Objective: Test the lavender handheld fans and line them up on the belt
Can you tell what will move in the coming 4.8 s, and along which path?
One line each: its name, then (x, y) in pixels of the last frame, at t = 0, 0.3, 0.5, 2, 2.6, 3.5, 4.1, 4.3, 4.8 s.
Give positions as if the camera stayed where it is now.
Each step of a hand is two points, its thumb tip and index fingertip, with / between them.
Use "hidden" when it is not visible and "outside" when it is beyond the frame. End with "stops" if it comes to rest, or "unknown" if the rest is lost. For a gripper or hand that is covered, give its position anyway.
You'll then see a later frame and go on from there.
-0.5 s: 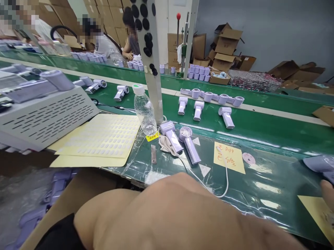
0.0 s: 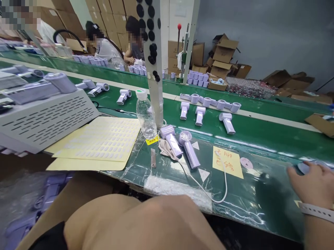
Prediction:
lavender handheld fan: (200, 115) (200, 115) (200, 115) (160, 144) (165, 151) (160, 154) (170, 163) (166, 152) (161, 153)
lavender handheld fan: (228, 123) (228, 123) (226, 119) (173, 148) (172, 160) (170, 156) (183, 161) (181, 158) (223, 183)
white charging cable: (219, 201) (219, 201) (219, 201) (187, 245) outside (182, 245) (193, 249) (215, 228) (187, 183)
right hand: (291, 161)/(306, 158) (237, 136)/(240, 133) (217, 125)/(220, 124) (185, 192)/(184, 197) (179, 195)/(179, 212) (185, 187)/(185, 207) (208, 184)/(201, 196) (229, 163)/(225, 165) (209, 179)/(204, 170)

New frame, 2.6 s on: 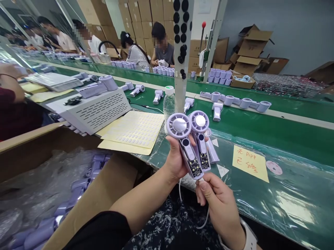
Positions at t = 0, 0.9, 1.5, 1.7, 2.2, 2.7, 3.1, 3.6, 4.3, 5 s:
lavender handheld fan: (184, 142) (180, 144) (189, 153) (185, 142) (180, 144) (191, 153) (195, 156) (194, 156) (195, 153) (204, 163)
lavender handheld fan: (201, 139) (199, 136) (213, 137) (212, 135) (247, 166) (250, 165) (249, 166) (252, 168) (249, 169) (245, 174)
white charging cable: (198, 228) (198, 221) (209, 226) (230, 214) (229, 201) stops
left hand: (168, 135)/(194, 146) (162, 135)/(190, 149) (175, 146)/(204, 148) (187, 142)/(203, 128) (188, 140)/(194, 149) (210, 171)/(206, 153) (211, 175)/(208, 160) (211, 174)/(210, 158) (209, 164)/(207, 156) (206, 156)/(205, 156)
right hand: (199, 177)/(198, 193) (204, 171)/(203, 190) (228, 173)/(220, 182) (252, 156)/(247, 159) (229, 168)/(223, 161) (236, 171)/(229, 166) (234, 177)/(227, 169) (235, 179)/(228, 170) (237, 176)/(228, 170) (251, 170)/(226, 168)

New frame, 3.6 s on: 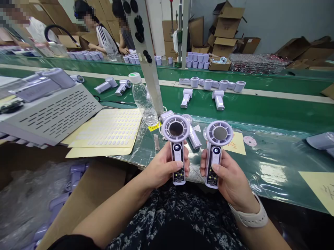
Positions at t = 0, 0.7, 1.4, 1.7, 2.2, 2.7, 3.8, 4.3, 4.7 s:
lavender handheld fan: (177, 146) (178, 142) (186, 150) (189, 156) (186, 153) (196, 155) (147, 160) (216, 124) (318, 139)
lavender handheld fan: (216, 150) (216, 151) (215, 158) (218, 162) (218, 161) (222, 160) hidden (233, 140) outside
left hand: (186, 163)/(186, 146) (185, 152)/(185, 144) (181, 145)/(184, 145) (182, 152)/(184, 146) (185, 151)/(193, 153) (194, 159)/(188, 152) (140, 130)/(148, 110) (225, 136)/(214, 110) (145, 145)/(150, 148)
right hand: (211, 162)/(205, 154) (213, 158)/(206, 154) (225, 150)/(204, 152) (226, 154)/(211, 152) (223, 150)/(211, 155) (225, 147)/(215, 142) unknown

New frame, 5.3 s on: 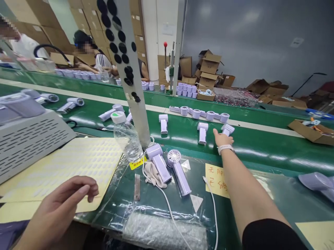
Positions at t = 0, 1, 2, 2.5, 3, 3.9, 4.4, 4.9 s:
lavender handheld fan: (202, 132) (148, 180) (141, 194) (146, 210) (155, 208) (169, 204) (169, 210) (169, 210)
lavender handheld fan: (226, 131) (167, 161) (172, 165) (176, 168) (200, 184) (206, 186) (207, 191) (205, 189)
white charging cable: (178, 236) outside outside outside outside stops
left hand: (100, 182)/(101, 190) (120, 218)/(156, 199) (81, 223)/(140, 220) outside/(154, 233) unknown
right hand: (213, 135)/(216, 134) (197, 187)/(204, 196) outside (173, 249)/outside outside/(189, 219) (206, 239)/(199, 215) (207, 246)/(198, 218) (210, 249)/(197, 215)

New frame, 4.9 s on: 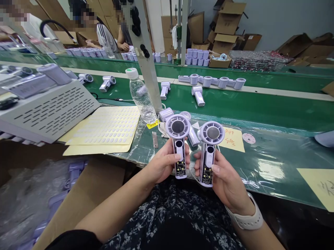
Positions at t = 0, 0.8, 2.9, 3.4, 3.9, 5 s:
lavender handheld fan: (178, 144) (172, 150) (172, 150) (172, 150) (172, 150) hidden
lavender handheld fan: (210, 149) (200, 153) hidden hidden (205, 153) (204, 153)
clear bubble wrap bag: hidden hidden (56, 162) (45, 142) (118, 146) (157, 141)
left hand: (183, 154)/(183, 142) (128, 138)/(133, 137) (51, 132)/(59, 141) (25, 134)/(21, 127) (106, 134)/(105, 124) (178, 144)/(180, 148)
right hand: (209, 162)/(200, 149) (198, 165)/(190, 155) unknown

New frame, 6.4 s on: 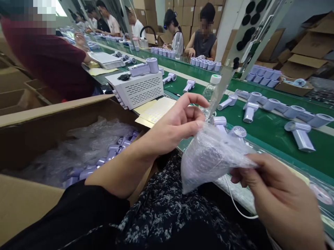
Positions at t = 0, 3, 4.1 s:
lavender handheld fan: (300, 134) (306, 145) (287, 145)
lavender handheld fan: (250, 111) (270, 145) (260, 133)
white charging cable: (241, 214) (241, 214) (221, 214)
right hand: (233, 165)/(228, 173) (253, 163)/(253, 154) (233, 174)/(223, 186)

